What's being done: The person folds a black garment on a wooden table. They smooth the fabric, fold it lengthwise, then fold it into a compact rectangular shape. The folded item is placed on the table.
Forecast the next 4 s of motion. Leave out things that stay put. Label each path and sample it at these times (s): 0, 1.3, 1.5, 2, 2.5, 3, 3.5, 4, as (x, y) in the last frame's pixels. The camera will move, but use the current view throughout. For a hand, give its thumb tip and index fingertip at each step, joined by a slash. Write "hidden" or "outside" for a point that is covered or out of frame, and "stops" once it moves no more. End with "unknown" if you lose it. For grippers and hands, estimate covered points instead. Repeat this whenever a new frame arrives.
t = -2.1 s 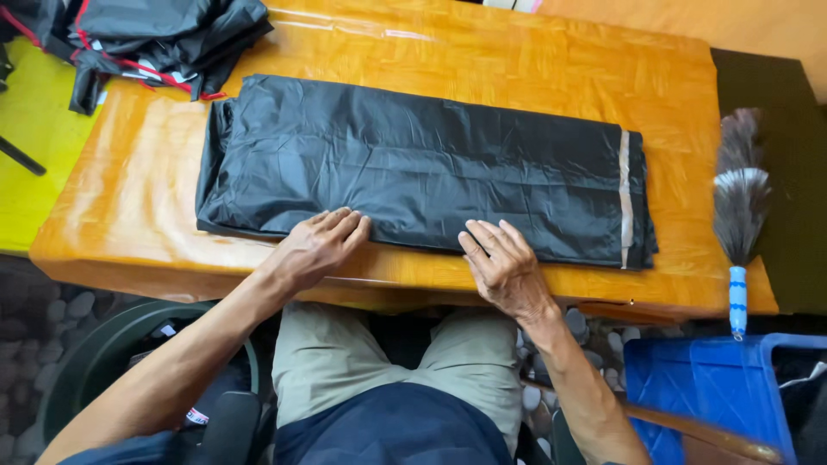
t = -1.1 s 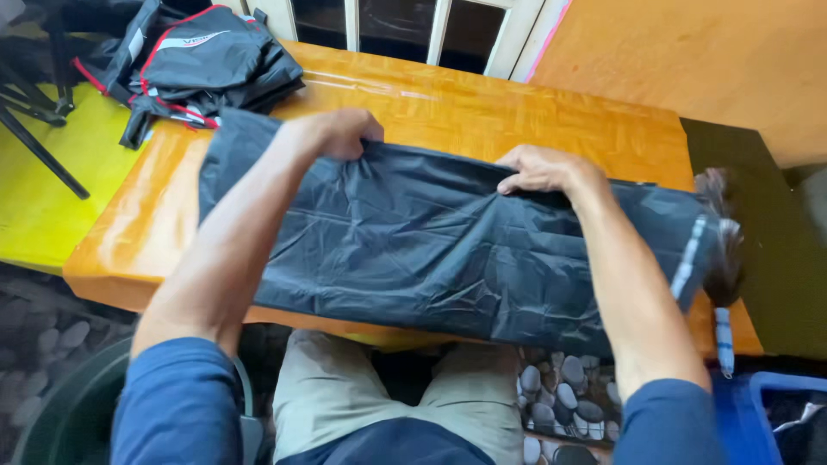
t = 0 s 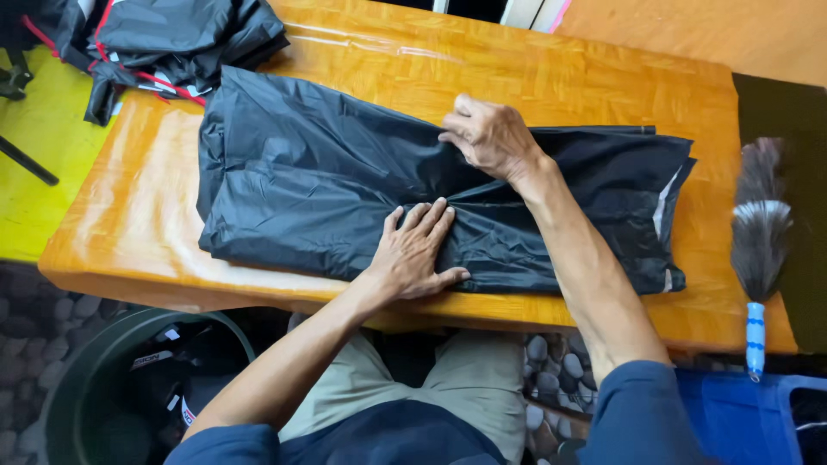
black garment with a reflective stripe: (439, 200) (427, 237) (428, 241) (423, 243) (421, 243) (410, 247) (421, 245) (434, 247)
left hand: (466, 277)/(450, 212) (461, 290)/(449, 267) (396, 293)/(438, 264) (408, 297)/(418, 248) (330, 273)/(337, 239) (178, 202)/(253, 198) (227, 210)/(228, 198) (224, 194)/(172, 171)
right hand: (440, 136)/(451, 135) (437, 270)/(441, 266) (441, 271)/(440, 274) (437, 278)/(433, 275) (435, 275)/(431, 281) (433, 280)/(429, 284) stops

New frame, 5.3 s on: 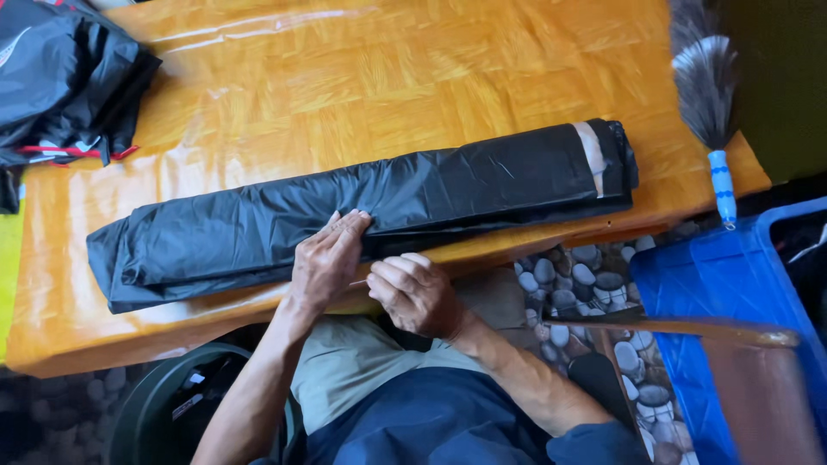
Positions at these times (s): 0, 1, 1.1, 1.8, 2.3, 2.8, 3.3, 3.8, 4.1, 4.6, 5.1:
black garment with a reflective stripe: (372, 209) (369, 215) (361, 213) (341, 209) (344, 222) (352, 220) (363, 213) (353, 211) (357, 212) (362, 217) (381, 217)
left hand: (361, 239)/(370, 218) (367, 244)/(383, 231) (369, 243)/(382, 230) (361, 250)/(371, 233) (385, 222)/(368, 173) (363, 221)/(313, 173) (301, 216)/(231, 185) (270, 229)/(217, 191) (261, 230)/(203, 189) (216, 243)/(157, 200) (350, 216)/(324, 164)
right hand: (369, 289)/(364, 269) (622, 160)/(599, 140) (669, 134)/(662, 118) (355, 213)/(358, 167) (392, 213)/(387, 166) (468, 174)/(484, 132) (488, 173)/(513, 132) (487, 175)/(510, 131) (485, 179)/(512, 131) (474, 201)/(503, 137) (471, 203)/(500, 137)

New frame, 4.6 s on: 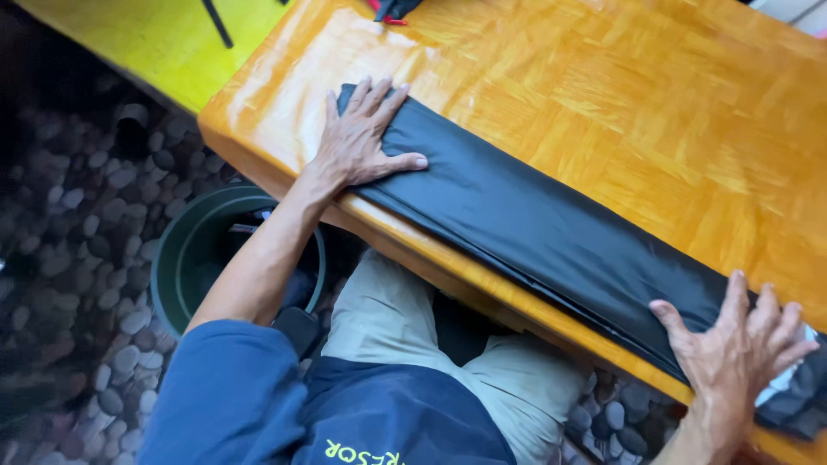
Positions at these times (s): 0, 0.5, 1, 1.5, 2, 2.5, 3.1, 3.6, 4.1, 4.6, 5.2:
black garment with a reflective stripe: (549, 235) (563, 248) (540, 232) (553, 232) (558, 238) (562, 231) (542, 226) (509, 210) (526, 218) (510, 213) (503, 210)
left hand: (426, 159)/(408, 84) (552, 232)/(566, 168) (608, 287)/(637, 237) (672, 349)/(743, 312) (670, 354)/(740, 312) (675, 355)/(746, 319) (687, 344)/(762, 325) (692, 349)/(744, 327) (683, 343)/(765, 352) (683, 344)/(767, 330) (682, 346)/(741, 324)
right hand: (655, 305)/(739, 274) (652, 305)/(739, 274) (658, 300)/(750, 269) (675, 306)/(787, 284) outside/(766, 436) (787, 344)/(795, 361) (757, 342)/(780, 358) (732, 357)/(750, 342) (799, 358)/outside (736, 358)/(776, 364) (728, 354)/(763, 358)

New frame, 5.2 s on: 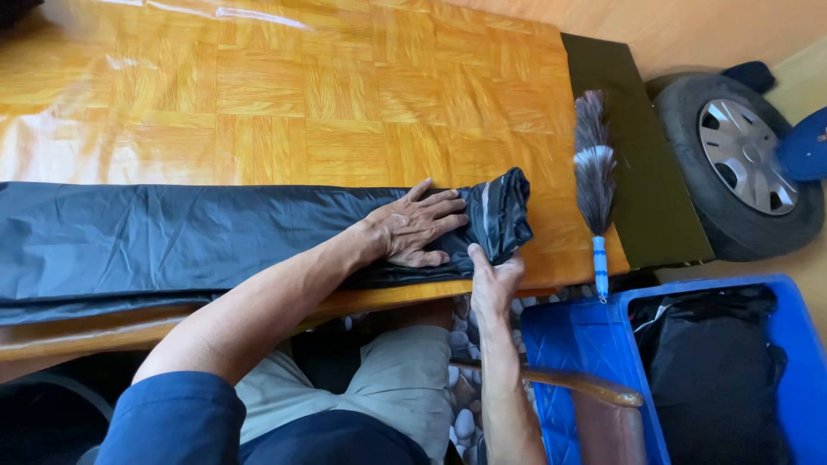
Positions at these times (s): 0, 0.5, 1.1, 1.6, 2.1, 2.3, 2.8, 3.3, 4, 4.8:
black garment with a reflective stripe: (246, 240) (228, 242) (229, 241) (222, 242) (209, 243) (200, 247) (209, 248) (217, 241) (234, 237) (240, 241)
left hand: (441, 260)/(463, 221) (434, 186)/(449, 183) (432, 203)/(451, 186) (418, 168)/(434, 158) (412, 274)/(394, 207) (410, 303)/(400, 227) (402, 307)/(414, 275) (416, 269)/(424, 219) (403, 274)/(404, 208) (139, 308)/(141, 239)
right hand: (471, 245)/(487, 234) (466, 256)/(453, 229) (461, 248)/(459, 207) (417, 219)/(425, 186) (426, 212)/(427, 183) (430, 205)/(427, 179) (396, 210)/(403, 183) (393, 216)/(405, 180) (399, 220)/(400, 182) (389, 220)/(403, 189)

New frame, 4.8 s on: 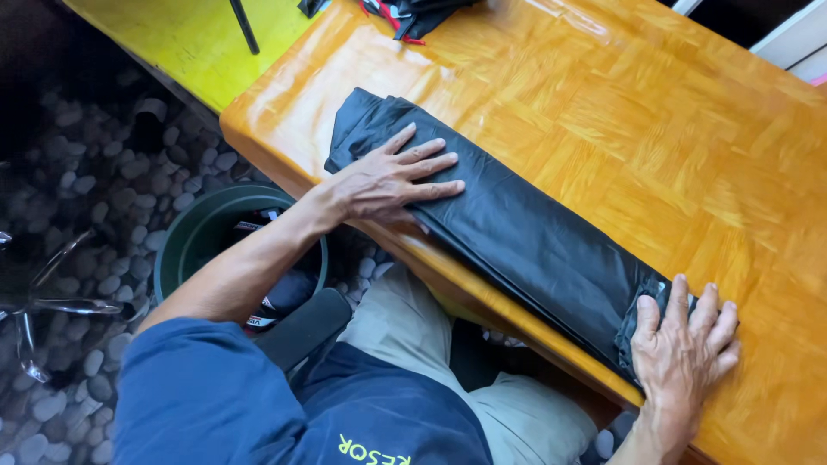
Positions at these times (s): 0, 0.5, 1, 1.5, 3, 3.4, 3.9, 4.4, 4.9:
black garment with a reflective stripe: (510, 230) (513, 221) (520, 225) (523, 211) (499, 200) (490, 196) (480, 187) (490, 200) (489, 199)
left hand: (424, 231)/(463, 188) (420, 181)/(439, 178) (412, 164)/(410, 147) (633, 306)/(657, 299) (643, 307)/(676, 306) (635, 312)/(643, 289) (603, 316)/(607, 301) (650, 282)/(624, 255) (620, 246)/(596, 256)
right hand: (644, 300)/(681, 282) (645, 298)/(683, 282) (650, 294)/(688, 279) (658, 300)/(700, 280) (665, 336)/(701, 352) (653, 343)/(670, 353) (625, 324)/(668, 296) (603, 328)/(642, 295) (696, 279)/(688, 261)

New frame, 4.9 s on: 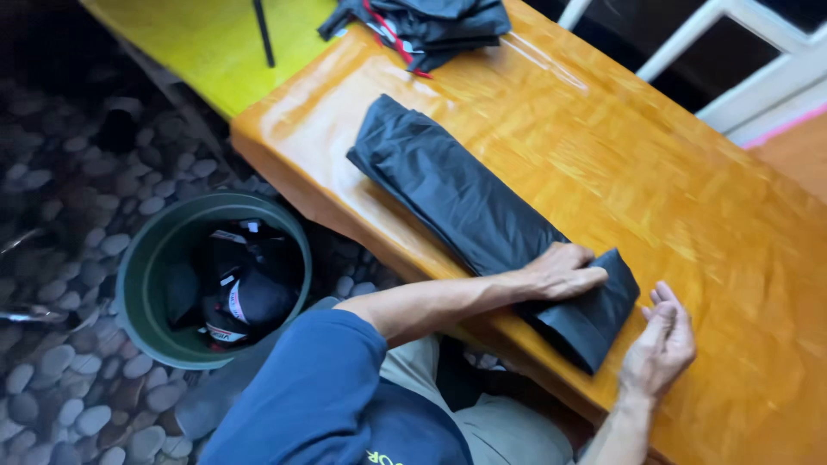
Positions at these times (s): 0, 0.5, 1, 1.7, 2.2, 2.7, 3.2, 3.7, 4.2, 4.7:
black garment with a reflective stripe: (485, 222) (484, 224) (471, 209) (485, 211) (486, 216) (488, 216) (487, 217) (486, 215) (498, 228) (496, 229)
left hand: (600, 270)/(578, 279) (597, 283)/(597, 262) (585, 270)/(593, 242) (586, 265)/(593, 237) (573, 287)/(554, 268) (564, 295)/(561, 279) (547, 292)/(555, 276) (545, 285)/(554, 279) (595, 291)/(624, 272) (590, 316)/(611, 276)
right hand: (664, 301)/(655, 287) (630, 259)/(608, 275) (622, 253)/(604, 275) (615, 240)/(610, 265) (600, 240)/(607, 267) (590, 252)/(608, 244) (563, 276)/(592, 255) (552, 279)/(583, 255) (580, 297)/(615, 266) (610, 298)/(641, 286)

